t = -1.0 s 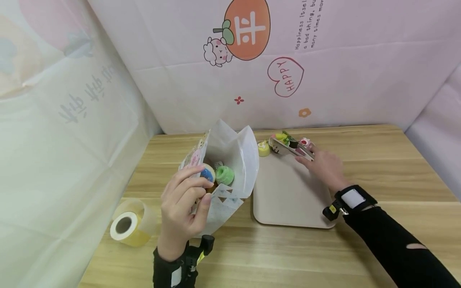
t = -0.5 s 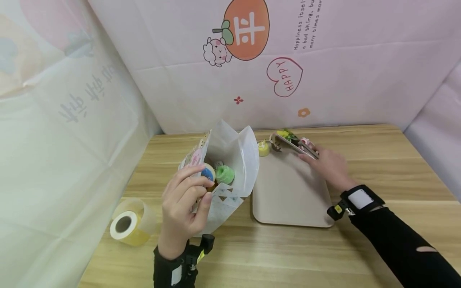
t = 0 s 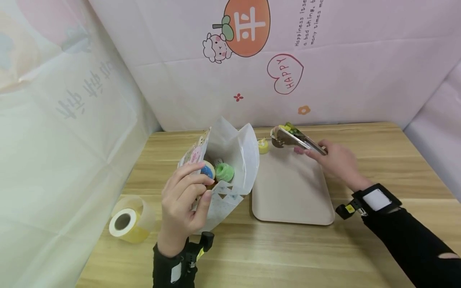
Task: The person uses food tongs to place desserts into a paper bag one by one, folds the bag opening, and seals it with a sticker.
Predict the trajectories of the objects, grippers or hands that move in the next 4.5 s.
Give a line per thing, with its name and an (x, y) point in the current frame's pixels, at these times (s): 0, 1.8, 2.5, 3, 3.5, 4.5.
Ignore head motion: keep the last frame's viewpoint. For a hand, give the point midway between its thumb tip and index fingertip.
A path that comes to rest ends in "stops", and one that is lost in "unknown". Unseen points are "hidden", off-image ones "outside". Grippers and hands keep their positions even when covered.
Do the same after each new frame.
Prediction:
metal food tongs: (300, 140) (290, 125) (267, 144) (257, 149) (245, 158) (236, 164)
fruit-topped chocolate cupcake: (282, 135) (254, 122) (231, 145) (225, 153) (220, 161) (213, 170)
right hand: (317, 150) (312, 137) (290, 153) (278, 154) (269, 160) (254, 167)

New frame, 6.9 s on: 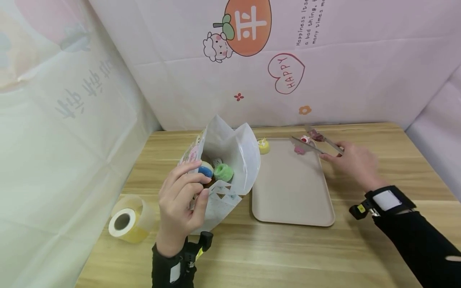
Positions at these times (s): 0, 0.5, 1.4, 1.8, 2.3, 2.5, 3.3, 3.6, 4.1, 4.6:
metal food tongs: (318, 142) (317, 145) (317, 147) (315, 144) (314, 136) (311, 133) (287, 126) (275, 136) (256, 148) (246, 153)
pink cake with red topping: (302, 145) (302, 145) (302, 143) (298, 139) (295, 130) (291, 127) (260, 122) (245, 131) (227, 148) (223, 156)
right hand: (331, 152) (330, 155) (330, 157) (330, 153) (332, 144) (329, 142) (309, 135) (296, 141) (277, 150) (271, 155)

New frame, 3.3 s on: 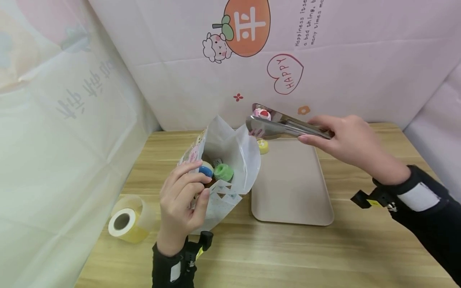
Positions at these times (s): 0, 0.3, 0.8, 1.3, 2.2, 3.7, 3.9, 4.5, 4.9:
metal food tongs: (287, 126) (275, 135) (256, 148) (247, 153) (237, 160) (291, 124) (286, 134) (278, 146) (278, 148)
pink cake with red topping: (261, 122) (246, 132) (229, 149) (224, 156) (221, 166) (228, 180) stops
right hand: (309, 135) (296, 141) (277, 150) (271, 155) (258, 161) (305, 133) (299, 141) (289, 154) (288, 157)

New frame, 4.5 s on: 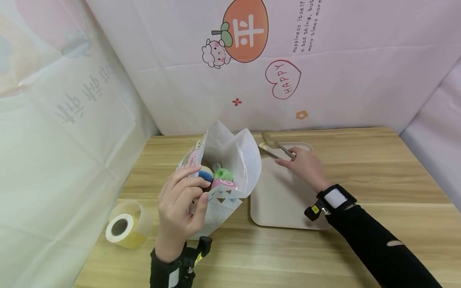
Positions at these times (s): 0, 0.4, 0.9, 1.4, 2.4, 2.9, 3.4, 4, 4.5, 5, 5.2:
metal food tongs: (276, 150) (275, 151) (273, 153) (275, 152) (287, 142) (289, 135) (280, 141) (261, 152) (244, 162) (236, 166) (232, 168)
small yellow dessert: (262, 149) (262, 149) (262, 148) (263, 146) (268, 131) (266, 125) (251, 130) (232, 150) (219, 164) (214, 172) (213, 174)
right hand: (286, 158) (285, 161) (284, 162) (286, 161) (302, 152) (306, 146) (298, 150) (284, 159) (268, 165) (261, 168) (257, 169)

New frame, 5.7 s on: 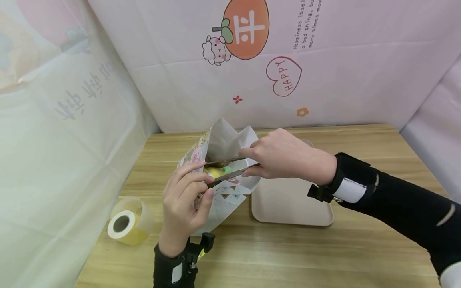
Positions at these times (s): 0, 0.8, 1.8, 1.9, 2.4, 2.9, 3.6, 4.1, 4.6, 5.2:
animal-print paper bag: (220, 174) (220, 175) (222, 176) (222, 176) (216, 176) (198, 178) (170, 182) (166, 185) (169, 185) (175, 183)
metal food tongs: (229, 168) (235, 161) (313, 135) (322, 136) (353, 147) (358, 166) (363, 176) (367, 184) stops
pink cake with red topping: (226, 182) (226, 182) (226, 182) (226, 182) (224, 181) (212, 183) hidden hidden hidden hidden
left hand: (213, 193) (209, 190) (209, 192) (207, 191) (195, 189) (169, 189) (128, 185) (145, 208) (178, 207) (178, 200)
right hand: (252, 167) (257, 161) (328, 150) (335, 150) (363, 165) (363, 180) unknown

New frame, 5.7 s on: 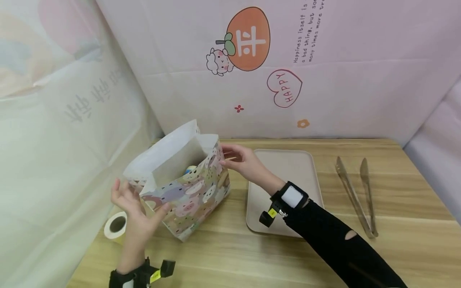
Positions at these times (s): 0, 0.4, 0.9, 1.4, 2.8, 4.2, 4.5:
animal-print paper bag: (181, 182) (189, 184) (194, 185) (197, 190) (198, 198) (192, 182) (192, 182)
yellow sticker roll: (117, 228) (117, 228) (117, 228) (117, 228) (117, 228) (187, 266) (200, 241)
left hand: (152, 190) (154, 184) (158, 178) (167, 186) (167, 201) (181, 251) (196, 233)
right hand: (223, 154) (231, 169) (228, 160) (227, 159) (227, 175) (181, 242) (198, 220)

